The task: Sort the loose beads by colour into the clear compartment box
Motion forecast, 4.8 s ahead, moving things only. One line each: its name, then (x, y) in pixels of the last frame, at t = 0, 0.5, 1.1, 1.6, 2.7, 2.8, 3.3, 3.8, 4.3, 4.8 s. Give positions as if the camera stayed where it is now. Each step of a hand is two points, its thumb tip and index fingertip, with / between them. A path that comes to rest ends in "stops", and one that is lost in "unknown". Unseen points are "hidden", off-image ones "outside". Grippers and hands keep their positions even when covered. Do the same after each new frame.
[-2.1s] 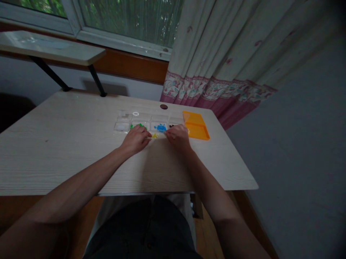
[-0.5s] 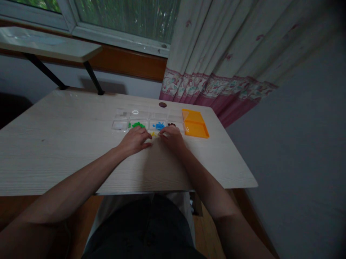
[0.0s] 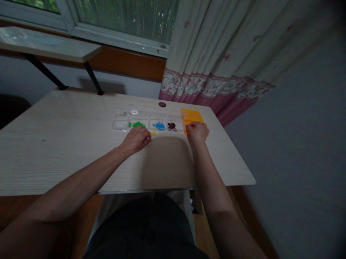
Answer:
left hand: (150, 139)/(150, 139) (151, 137)/(149, 138) (149, 132)/(148, 134) (148, 131)/(147, 133) (148, 130)/(147, 133) (148, 130)/(147, 133) (151, 129)/(150, 134) (151, 130)/(149, 134) (148, 128)/(149, 132) (147, 135)/(148, 133)
right hand: (189, 124)/(189, 126) (191, 121)/(188, 124) (153, 139)/(153, 136) (153, 139)/(152, 140) (189, 120)/(187, 123) (181, 122)/(179, 124) (153, 134)/(152, 132) (154, 135)/(151, 133) (164, 128)/(162, 127) (192, 127)/(191, 128)

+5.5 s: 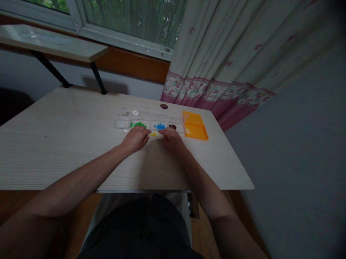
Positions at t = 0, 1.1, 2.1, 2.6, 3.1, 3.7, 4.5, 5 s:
left hand: (148, 137)/(151, 134) (149, 138)/(150, 134) (150, 140)/(152, 137) (150, 141)/(150, 137) (150, 138)/(148, 138) (151, 133)/(147, 136) stops
right hand: (166, 135)/(159, 131) (161, 138)/(157, 135) (161, 137)/(159, 138) (162, 136)/(160, 138) (161, 136)/(159, 138) (157, 137)/(155, 136) (154, 136)/(153, 136) (187, 125)/(186, 126)

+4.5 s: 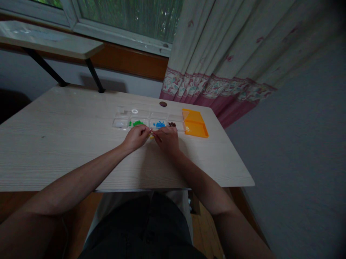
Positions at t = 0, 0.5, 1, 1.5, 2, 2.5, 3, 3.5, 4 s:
left hand: (151, 129)/(148, 136) (149, 130)/(151, 133) (150, 130)/(151, 133) (150, 137)/(151, 135) (149, 137)/(152, 136) (150, 137)/(151, 136) (151, 136)/(150, 137) (151, 130)/(149, 134) (153, 131)/(150, 137)
right hand: (153, 134)/(153, 134) (187, 123)/(186, 124) (195, 124)/(193, 126) (166, 128)/(164, 130) (162, 131)/(161, 134) (160, 132)/(160, 135) (159, 132)/(159, 135) (154, 135)/(152, 133) (156, 134)/(155, 134)

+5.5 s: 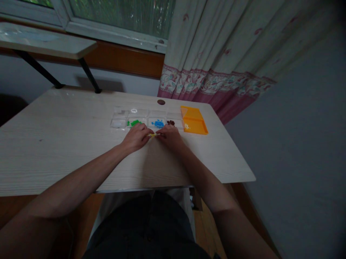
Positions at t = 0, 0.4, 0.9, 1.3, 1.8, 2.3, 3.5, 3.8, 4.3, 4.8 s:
left hand: (150, 137)/(153, 134) (149, 136)/(151, 134) (152, 136)/(154, 133) (152, 134)/(152, 134) (152, 131)/(152, 137) (150, 130)/(151, 135) (150, 136)/(150, 135) (151, 134)/(149, 135) (150, 129)/(148, 133) (150, 129)/(150, 134)
right hand: (158, 136)/(157, 134) (158, 135)/(157, 135) (155, 134)/(155, 135) (155, 132)/(154, 135) (154, 134)/(151, 134) (192, 119)/(190, 120) (162, 127)/(161, 129) (161, 128)/(159, 130) (153, 134)/(151, 132) (164, 126)/(163, 126)

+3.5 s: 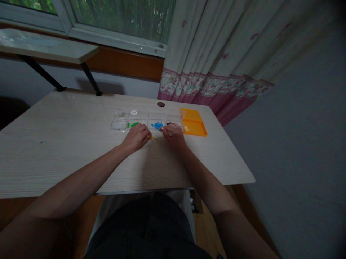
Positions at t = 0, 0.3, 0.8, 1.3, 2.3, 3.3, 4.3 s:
right hand: (162, 128)/(161, 131) (160, 130)/(159, 132) (153, 136)/(151, 134) (164, 128)/(163, 128) (174, 123)/(175, 110) (157, 138)/(157, 137) (164, 129)/(160, 120)

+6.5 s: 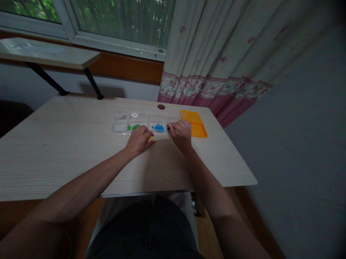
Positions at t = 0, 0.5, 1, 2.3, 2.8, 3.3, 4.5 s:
left hand: (154, 141)/(153, 136) (150, 138)/(153, 137) (153, 139)/(152, 138) (151, 131)/(151, 136) stops
right hand: (170, 125)/(168, 127) (166, 128)/(164, 129) (167, 127)/(164, 129) (154, 137)/(152, 136) (185, 120)/(183, 125) (192, 119)/(188, 124) (161, 132)/(159, 131)

